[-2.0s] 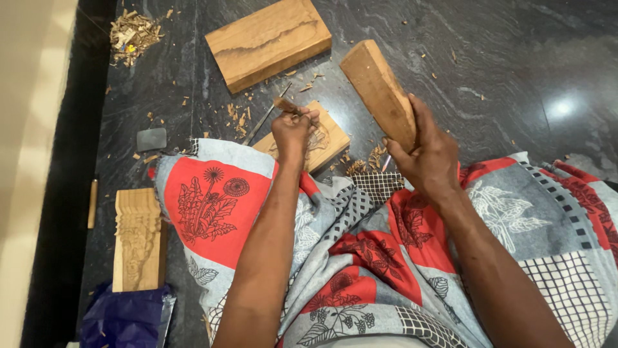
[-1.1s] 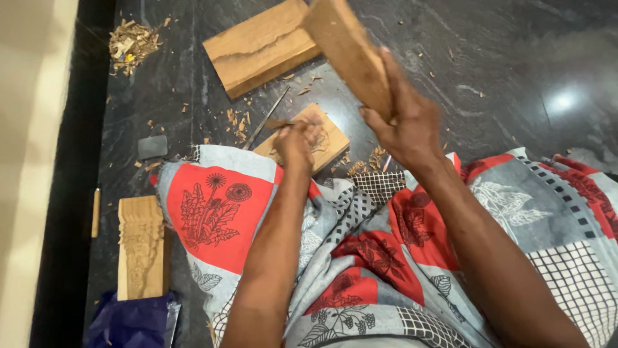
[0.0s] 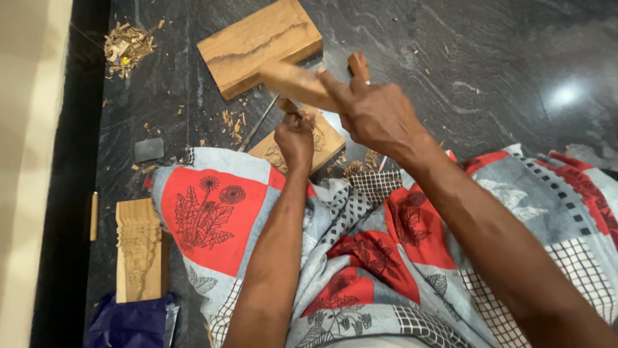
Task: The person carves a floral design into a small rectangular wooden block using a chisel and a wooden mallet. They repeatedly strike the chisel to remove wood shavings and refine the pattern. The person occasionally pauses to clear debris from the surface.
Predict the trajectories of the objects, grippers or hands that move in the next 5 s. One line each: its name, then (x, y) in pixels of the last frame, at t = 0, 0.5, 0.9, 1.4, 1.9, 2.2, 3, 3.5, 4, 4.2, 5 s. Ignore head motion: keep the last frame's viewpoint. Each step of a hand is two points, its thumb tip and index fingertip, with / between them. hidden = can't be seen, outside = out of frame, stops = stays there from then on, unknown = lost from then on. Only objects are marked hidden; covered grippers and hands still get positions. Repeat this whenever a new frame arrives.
wooden mallet: (311, 89) (341, 45) (329, 50) (306, 87) (368, 144) (367, 139) (368, 131) (339, 117) (374, 94) (367, 85) (356, 87)
small carving chisel: (293, 110) (300, 111) (292, 111) (296, 111) (266, 96) (287, 102) (301, 113) (311, 121) (289, 117) (298, 118) (289, 117)
left hand: (306, 119)/(306, 112) (309, 118)/(312, 115) (305, 117)/(307, 114) (303, 119)/(302, 110) (281, 97)/(280, 95) (300, 108)/(299, 104) (309, 119)/(309, 115) (308, 123)/(310, 122) (302, 120)/(305, 118) (308, 120)/(311, 118) (303, 120)/(306, 116)
right hand: (345, 113)/(324, 68) (356, 97)/(381, 29) (349, 99)/(362, 32) (341, 120)/(329, 69) (365, 165)/(370, 157) (364, 163)/(368, 156) (366, 157)/(382, 138) (357, 151)/(370, 120) (377, 140)/(398, 113) (372, 138)/(395, 109) (365, 138)/(383, 112)

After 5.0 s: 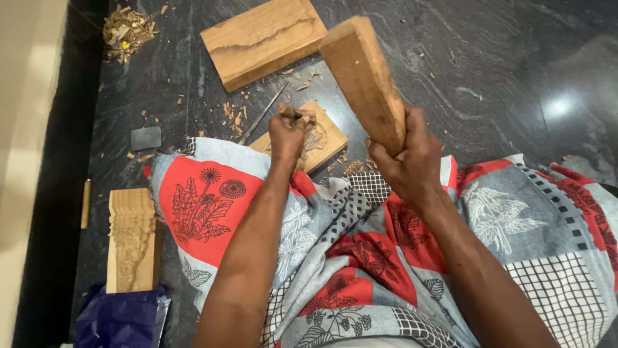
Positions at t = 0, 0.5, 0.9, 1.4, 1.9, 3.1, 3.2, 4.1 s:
wooden mallet: (367, 87) (332, 119) (386, 114) (385, 107) (364, 103) (375, 140) (374, 139) (412, 73)
small carving chisel: (293, 114) (312, 129) (286, 106) (297, 110) (316, 120) (290, 114) (290, 116) (301, 102)
left hand: (307, 118)/(310, 114) (313, 123)/(315, 119) (299, 110)/(301, 109) (308, 116)/(311, 113) (318, 121)/(318, 118) (302, 116)/(299, 105) (301, 116)/(297, 102) (308, 111)/(309, 97)
right hand: (373, 139)/(394, 113) (363, 147)/(372, 122) (384, 158)/(406, 139) (384, 153)/(404, 132) (376, 147)/(394, 122) (377, 170)/(392, 159) (377, 170)/(391, 159) (388, 135)/(412, 111)

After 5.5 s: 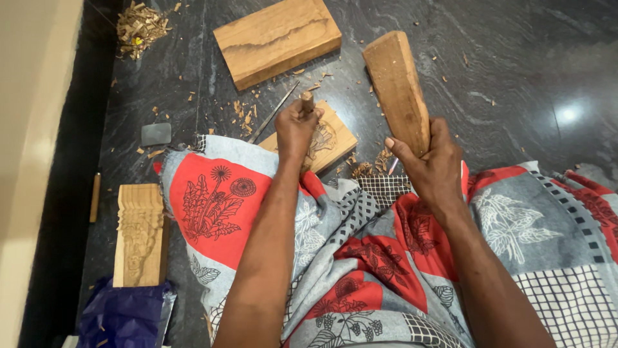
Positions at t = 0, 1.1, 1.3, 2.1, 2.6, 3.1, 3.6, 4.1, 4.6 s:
wooden mallet: (400, 95) (388, 103) (382, 105) (378, 101) (342, 95) (388, 80) (313, 97) (394, 97) (386, 97)
small carving chisel: (307, 105) (289, 109) (291, 111) (303, 106) (307, 108) (297, 105) (306, 112) (295, 104) (301, 102)
left hand: (320, 112)/(318, 109) (299, 109)/(297, 101) (302, 112)/(297, 95) (305, 113)/(308, 102) (307, 114)/(308, 106) (303, 114)/(306, 103) (309, 113)/(310, 96) (308, 110)/(304, 102) (311, 110)/(308, 97)
right hand: (390, 141)/(418, 132) (384, 145)/(414, 131) (381, 146)/(411, 129) (377, 144)/(407, 125) (354, 133)/(378, 111) (381, 133)/(418, 122) (342, 124)/(358, 101) (389, 143)/(415, 134) (381, 144)/(409, 132)

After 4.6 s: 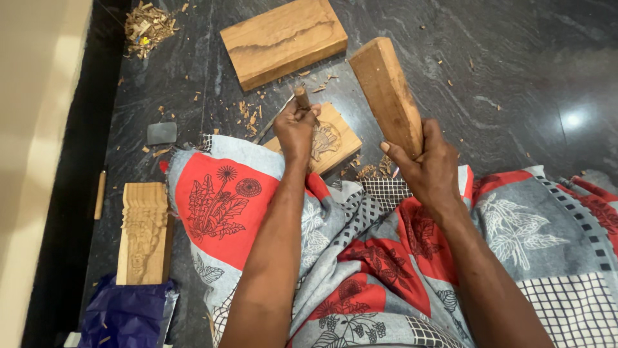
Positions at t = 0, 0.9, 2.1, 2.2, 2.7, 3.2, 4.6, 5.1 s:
wooden mallet: (390, 99) (348, 120) (377, 150) (378, 149) (389, 155) stops
small carving chisel: (304, 102) (320, 116) (254, 81) (237, 88) (382, 123) (558, 101) (529, 112) (527, 109)
left hand: (314, 111)/(311, 98) (325, 119)/(324, 114) (258, 76)/(257, 73) (246, 79)/(246, 81) (390, 137)/(387, 115) (590, 264)/(589, 237) outside/(614, 287) (617, 330)/(592, 304)
right hand: (385, 145)/(413, 134) (364, 155)/(385, 138) (367, 176)/(391, 163) (370, 178)/(393, 164) (378, 154)/(387, 131) (552, 104)/(546, 103) (522, 112)/(517, 117) (520, 109)/(515, 113)

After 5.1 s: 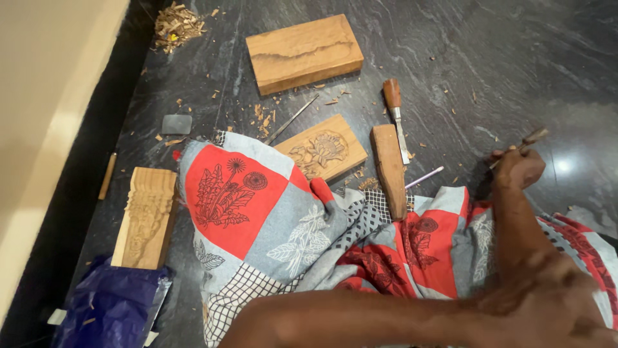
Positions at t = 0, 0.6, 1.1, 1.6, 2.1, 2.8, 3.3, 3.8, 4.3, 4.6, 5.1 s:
small carving chisel: (519, 147) (510, 126) (443, 169) (427, 165) (429, 166) (424, 165) (421, 165) (421, 165) (419, 164) (417, 164) (399, 155)
left hand: (597, 347)/(574, 323) (471, 325)/(452, 309) (254, 89)/(259, 93) (267, 99)/(271, 108) (271, 101)/(274, 108) (280, 103)/(281, 109) (280, 105)/(284, 108) (285, 106)/(286, 114) (301, 114)/(300, 123) (301, 116)/(301, 123) (314, 118)/(316, 120)
right hand: (513, 146)/(509, 149) (504, 123)/(499, 127) (440, 164)/(434, 168) (422, 167)/(419, 169) (421, 168)/(420, 169) (416, 169)/(416, 169) (414, 168)/(413, 169) (412, 169)/(414, 168) (408, 169)/(410, 167) (407, 170)/(408, 168) (395, 167)/(391, 168)

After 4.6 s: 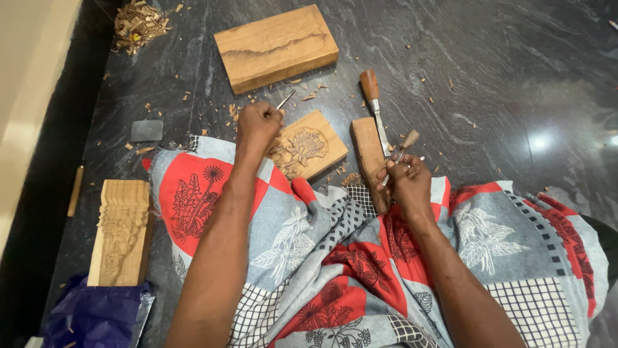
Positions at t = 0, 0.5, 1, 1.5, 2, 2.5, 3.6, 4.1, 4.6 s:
wooden mallet: (370, 163) (370, 163) (370, 163) (370, 163) (376, 167) (377, 167) (386, 103) (396, 106) (408, 111)
small carving chisel: (400, 156) (382, 148) (342, 133) (335, 103) (339, 120) (341, 121) (344, 126) (342, 122) (339, 121)
left hand: (279, 112)/(280, 119) (293, 113)/(295, 115) (343, 137)/(348, 131) (336, 105)/(338, 96) (337, 128)/(344, 121) (334, 136)/(343, 128) (337, 142)/(348, 133) (338, 135)/(348, 127) (334, 134)/(342, 127)
right hand: (390, 162)/(392, 160) (378, 160)/(375, 161) (347, 151)/(344, 153) (384, 175)/(402, 157) (370, 195)/(392, 175) (372, 196)/(396, 175) (400, 138)/(406, 94) (397, 145)/(416, 102) (397, 149)/(418, 111)

